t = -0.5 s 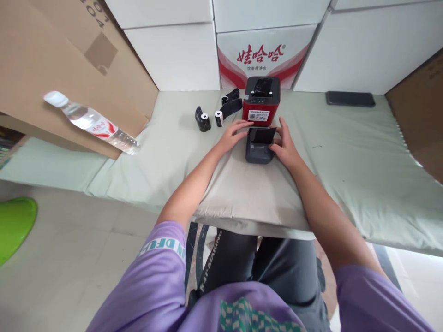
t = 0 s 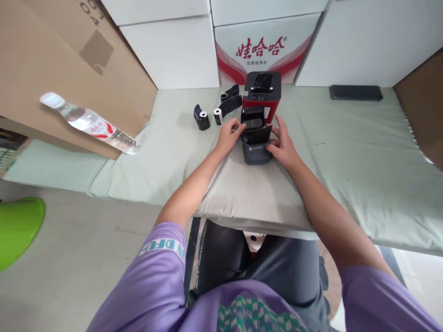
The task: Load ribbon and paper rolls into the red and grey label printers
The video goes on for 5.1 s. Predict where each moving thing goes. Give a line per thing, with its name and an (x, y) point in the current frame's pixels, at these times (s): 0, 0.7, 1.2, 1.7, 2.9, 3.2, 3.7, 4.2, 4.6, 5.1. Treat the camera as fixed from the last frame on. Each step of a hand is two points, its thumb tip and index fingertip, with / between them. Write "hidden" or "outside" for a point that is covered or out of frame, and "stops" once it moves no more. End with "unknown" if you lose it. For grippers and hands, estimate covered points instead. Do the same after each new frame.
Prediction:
small black ribbon roll with white core: (258, 136) (252, 117) (246, 95) (167, 95) (184, 114) stops
glossy black ribbon roll with white core: (202, 119) (202, 119) (202, 119) (202, 119) (202, 119) (203, 120) (223, 76) (261, 101) (288, 84) (260, 123)
right hand: (261, 145)/(275, 113) (262, 141)/(275, 112) (262, 141)/(274, 113) (262, 141)/(272, 114) (261, 141)/(269, 117) (261, 141)/(269, 117) (261, 141)/(268, 118) (261, 141)/(267, 117) (260, 141)/(267, 117) (267, 133)/(273, 116)

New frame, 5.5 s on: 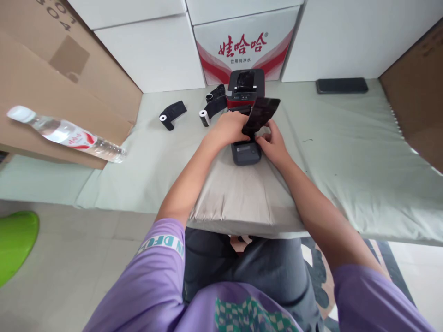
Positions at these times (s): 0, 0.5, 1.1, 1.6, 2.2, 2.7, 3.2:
glossy black ribbon roll with white core: (252, 129) (246, 131) (246, 145) (246, 145) (246, 145) (246, 145) (245, 149)
left hand: (247, 138)/(250, 127) (240, 144)/(244, 131) (251, 118)/(253, 119) (245, 117)/(242, 126) (242, 140)/(244, 130) (241, 120)/(237, 132) (238, 119)/(234, 133)
right hand: (251, 134)/(257, 115) (251, 136)/(258, 114) (257, 129)/(253, 111) (262, 124)/(253, 115) (249, 139)/(246, 120) (255, 143)/(250, 123) (237, 153)/(256, 120)

